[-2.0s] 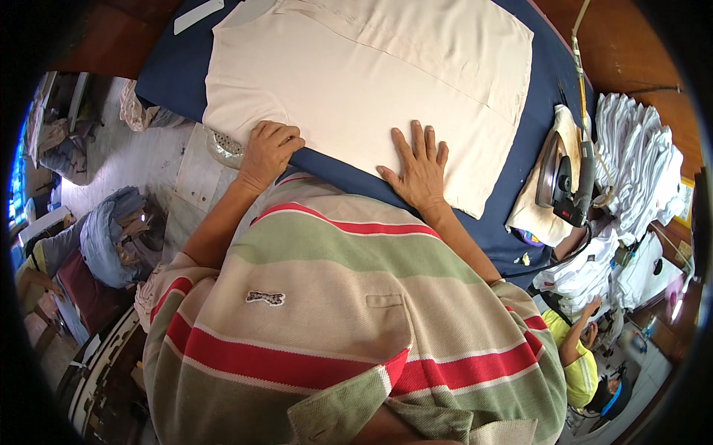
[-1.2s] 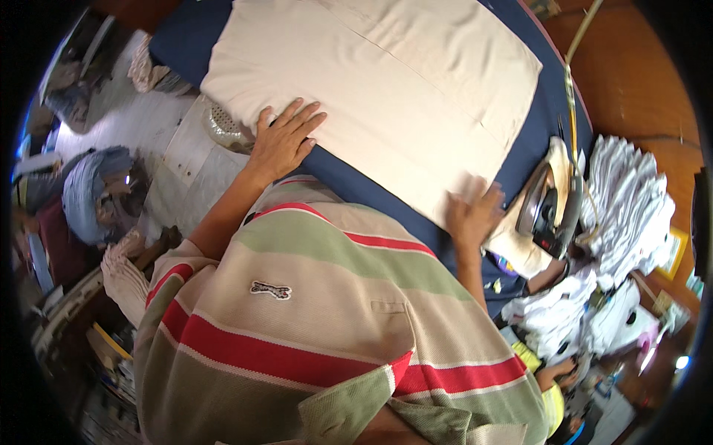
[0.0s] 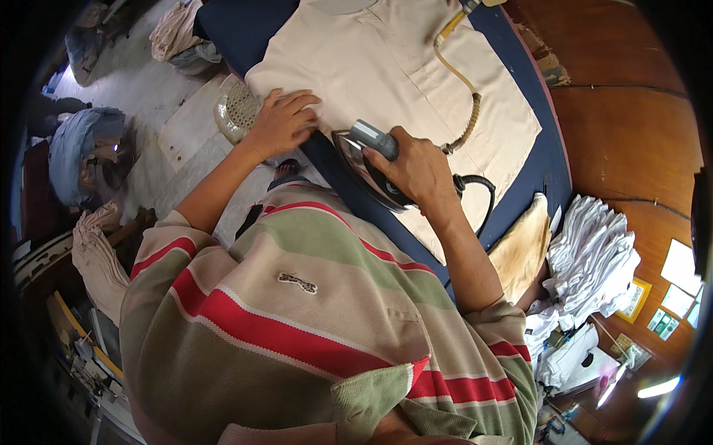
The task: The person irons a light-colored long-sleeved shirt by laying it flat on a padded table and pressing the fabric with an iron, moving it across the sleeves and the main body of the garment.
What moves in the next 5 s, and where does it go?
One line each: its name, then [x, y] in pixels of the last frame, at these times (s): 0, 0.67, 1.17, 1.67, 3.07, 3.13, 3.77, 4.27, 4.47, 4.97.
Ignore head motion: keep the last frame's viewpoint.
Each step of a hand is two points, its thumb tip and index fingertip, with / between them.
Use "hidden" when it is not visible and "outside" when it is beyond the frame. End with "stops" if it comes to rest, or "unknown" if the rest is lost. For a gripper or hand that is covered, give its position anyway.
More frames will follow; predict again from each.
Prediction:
black steam iron: [381, 171] [406, 160] [403, 150] [410, 97] [487, 202] [478, 187] [474, 221] [477, 245] [486, 236] [442, 178]
cream buttoned shirt: [407, 98] [402, 82] [401, 81] [418, 108] stops
left hand: [313, 128]/[317, 113] [334, 84]/[337, 80] [343, 74]/[346, 73] [283, 49]/[279, 43] [360, 35]/[370, 22] [359, 36]/[369, 22] [362, 36]/[368, 15] stops
right hand: [370, 153]/[396, 148] [400, 128]/[422, 128] [402, 125]/[421, 122] [406, 71]/[425, 75] [496, 177]/[504, 181] [485, 162]/[495, 167] [487, 195]/[497, 203] [501, 229]/[501, 238] [508, 218]/[508, 227] [447, 151]/[459, 154]

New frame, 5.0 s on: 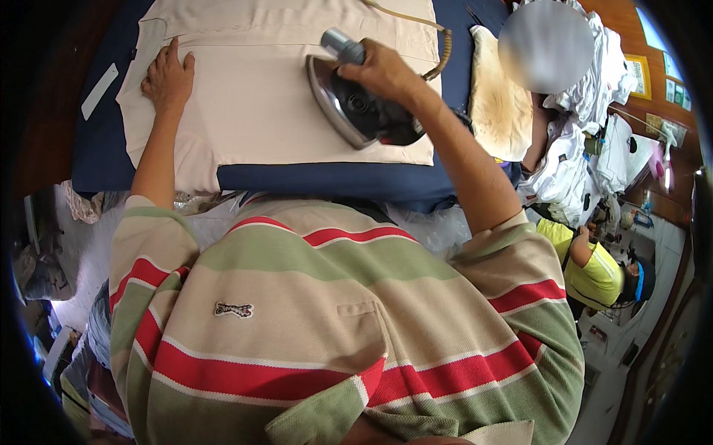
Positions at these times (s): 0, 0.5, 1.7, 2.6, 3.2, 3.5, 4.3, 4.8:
black steam iron: [359, 100] [353, 123] [444, 140] [447, 95] [376, 84] [235, 64] [216, 66] [451, 107]
right hand: [343, 71]/[360, 60] [340, 101]/[360, 94] [451, 116]/[455, 105] [452, 71]/[454, 59] [374, 69]/[376, 49] [210, 49]/[228, 30] [183, 56]/[204, 32] [456, 82]/[461, 74]

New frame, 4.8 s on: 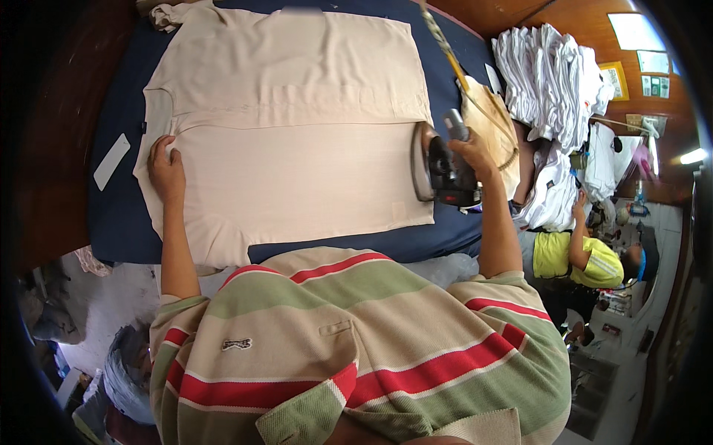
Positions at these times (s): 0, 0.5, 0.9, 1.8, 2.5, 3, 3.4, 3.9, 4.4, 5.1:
black steam iron: [443, 165] [439, 173] [332, 117] [297, 130] [282, 133] [302, 139] [299, 139] [245, 143] [237, 146] [270, 51]
left hand: [171, 152]/[171, 138] [179, 136]/[173, 123] [200, 118]/[195, 96] [198, 132]/[196, 124] [193, 133]/[190, 130] [196, 131]/[196, 118] [211, 130]/[204, 117] [178, 132]/[181, 122] [182, 132]/[181, 115] [283, 129]/[285, 122]
right hand: [446, 142]/[450, 131] [444, 149]/[447, 138] [312, 100]/[325, 82] [277, 117]/[290, 97] [255, 119]/[277, 101] [286, 120]/[300, 107] [286, 121]/[299, 107] [226, 125]/[242, 108] [219, 128]/[235, 110] [249, 33]/[268, 15]

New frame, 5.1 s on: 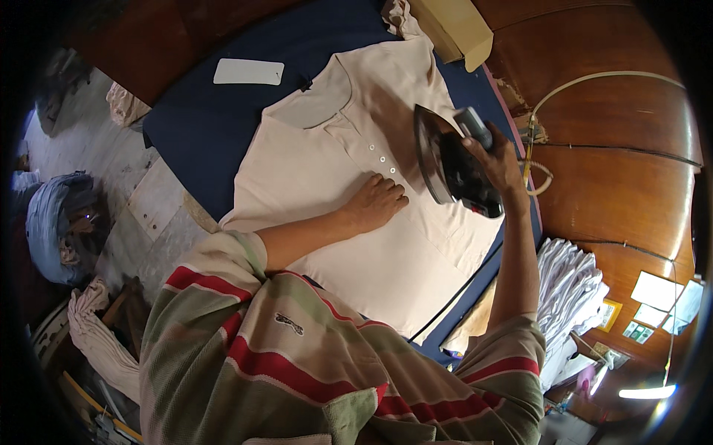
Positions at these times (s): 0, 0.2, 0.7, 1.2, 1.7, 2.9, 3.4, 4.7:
black steam iron: [455, 161] [419, 132] [379, 120] [369, 122] [353, 121] [417, 132] [441, 154] [445, 230]
left hand: [392, 205]/[397, 201] [393, 207]/[396, 203] [400, 209]/[400, 205] [405, 219]/[411, 212] [265, 125]/[257, 111] [303, 106]/[306, 91] [346, 127]/[354, 112] [351, 135]/[368, 108]
right hand: [463, 139]/[474, 131] [423, 109]/[434, 93] [369, 112]/[375, 93] [374, 127]/[362, 104] [348, 121]/[340, 100] [408, 111]/[417, 98] [438, 129]/[445, 120] [447, 215]/[456, 203]

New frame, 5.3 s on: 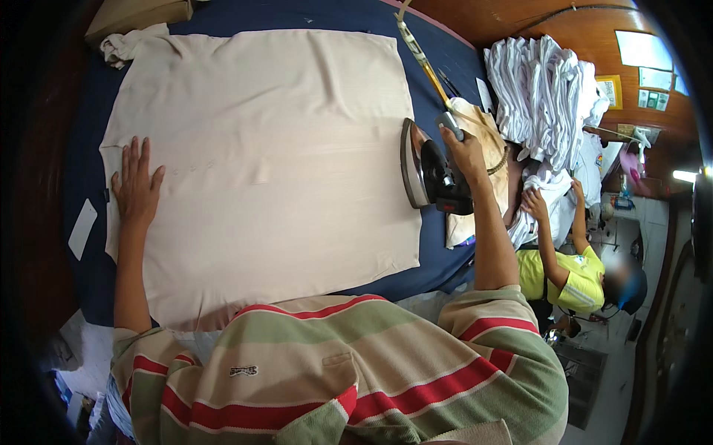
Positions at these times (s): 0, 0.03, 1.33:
black steam iron: [435, 167] [435, 168] [408, 157]
left hand: [160, 166]/[147, 138] [158, 167]/[146, 139] [147, 172]/[133, 148]
right hand: [441, 129]/[448, 135] [441, 129]/[447, 135] [410, 134]/[419, 125]

